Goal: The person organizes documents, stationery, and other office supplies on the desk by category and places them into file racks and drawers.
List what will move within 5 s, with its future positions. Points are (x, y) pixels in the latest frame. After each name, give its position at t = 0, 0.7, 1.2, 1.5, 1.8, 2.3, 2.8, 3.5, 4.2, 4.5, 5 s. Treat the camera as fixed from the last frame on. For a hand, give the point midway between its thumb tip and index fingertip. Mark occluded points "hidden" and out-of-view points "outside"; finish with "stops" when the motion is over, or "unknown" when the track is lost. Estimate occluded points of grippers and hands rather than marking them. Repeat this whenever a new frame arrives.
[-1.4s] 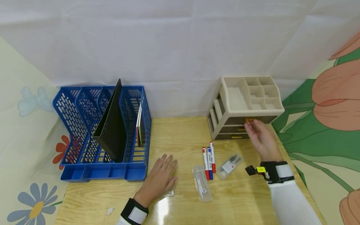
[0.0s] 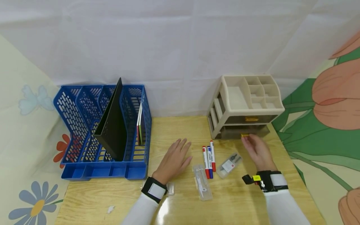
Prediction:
translucent drawer with gold handle: (243, 131) (248, 138) stops
red-capped white marker: (213, 156) (213, 156) (213, 156) (213, 156) (213, 156) (213, 156) (212, 152) (207, 151) (239, 136) (241, 137) (232, 135)
left hand: (198, 150) (195, 149) (195, 149) (194, 150) (195, 152) (196, 153) (200, 153) (203, 152) (192, 152) (188, 155) (184, 162)
right hand: (258, 136) (265, 150) (266, 155) (253, 161) (231, 162) (220, 157) (220, 155) (217, 155) (250, 142) (252, 141) (242, 138)

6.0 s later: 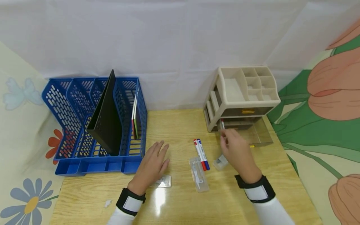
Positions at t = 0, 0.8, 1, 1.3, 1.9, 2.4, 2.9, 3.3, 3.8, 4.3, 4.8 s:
blue-capped white marker: (203, 154) (203, 154) (202, 150) (202, 149) (206, 142) (234, 136) (237, 127) (234, 127) (233, 131) stops
left hand: (176, 153) (185, 151) (187, 151) (188, 150) (189, 148) (197, 146) (204, 150) (205, 152) (199, 152) (186, 152) (174, 154)
right hand: (229, 135) (212, 152) (212, 155) (212, 154) (216, 147) (245, 142) (251, 132) (245, 133) (244, 130) (231, 133) (213, 147)

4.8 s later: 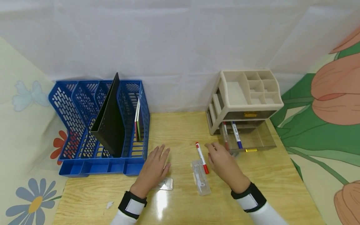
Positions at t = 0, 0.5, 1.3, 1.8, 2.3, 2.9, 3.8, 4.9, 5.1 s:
red-capped white marker: (202, 157) (201, 156) (202, 152) (225, 143) (244, 131) stops
left hand: (176, 157) (175, 157) (179, 155) (190, 153) (202, 153) (205, 156) (198, 153) (180, 163) (178, 164)
right hand: (215, 150) (212, 158) (213, 155) (236, 146) (259, 137) (258, 133) (262, 129) (263, 149) (262, 147)

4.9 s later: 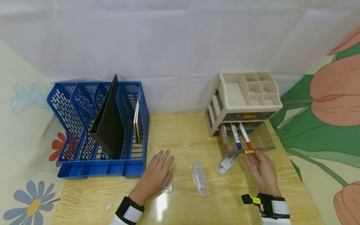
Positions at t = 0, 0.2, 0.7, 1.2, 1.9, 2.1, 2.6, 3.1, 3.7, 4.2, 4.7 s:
translucent drawer with gold handle: (246, 138) (246, 137) (243, 129) (240, 128) stops
translucent drawer with gold handle: hidden hidden hidden (232, 133) (232, 133) (232, 133) (233, 133) (236, 138) (238, 144) stops
left hand: (179, 164) (177, 165) (176, 168) (176, 168) (175, 167) (175, 167) (177, 164) (179, 164) (182, 163) (181, 171) (171, 187)
right hand: (263, 150) (262, 148) (256, 136) (252, 128) (253, 133) (250, 134) (246, 133) (249, 143) (254, 154) stops

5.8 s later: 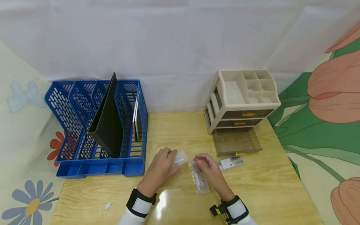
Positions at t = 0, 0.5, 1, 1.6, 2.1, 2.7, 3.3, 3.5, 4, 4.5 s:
clear plastic compass case: (176, 161) (184, 159) (185, 159) (184, 157) (180, 159) (182, 158) (212, 152) (226, 148) (230, 140) (223, 139)
left hand: (185, 159) (192, 159) (185, 156) (177, 151) (175, 150) (179, 148) (178, 154) (176, 157) (173, 162) (171, 162)
right hand: (204, 158) (198, 156) (201, 153) (197, 160) (193, 172) (194, 163) (223, 161) (237, 157) (239, 143) (232, 139)

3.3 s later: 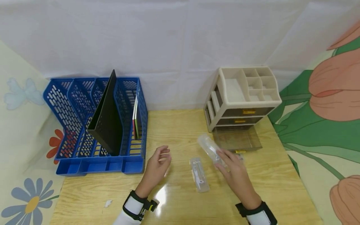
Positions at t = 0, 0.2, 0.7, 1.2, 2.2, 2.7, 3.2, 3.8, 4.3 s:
clear plastic compass case: (213, 150) (226, 146) (230, 138) (223, 137) stops
clear plastic compass case: (200, 175) (200, 175) (200, 175) (200, 175) (200, 175) (200, 175) (201, 175) (199, 172) (214, 159)
left hand: (178, 152) (176, 155) (174, 160) (172, 161) (173, 162) (176, 158) (180, 155) (184, 154) (184, 154)
right hand: (223, 159) (237, 155) (239, 141) (232, 137) (233, 137) (222, 154) (207, 169) (205, 172) (219, 162)

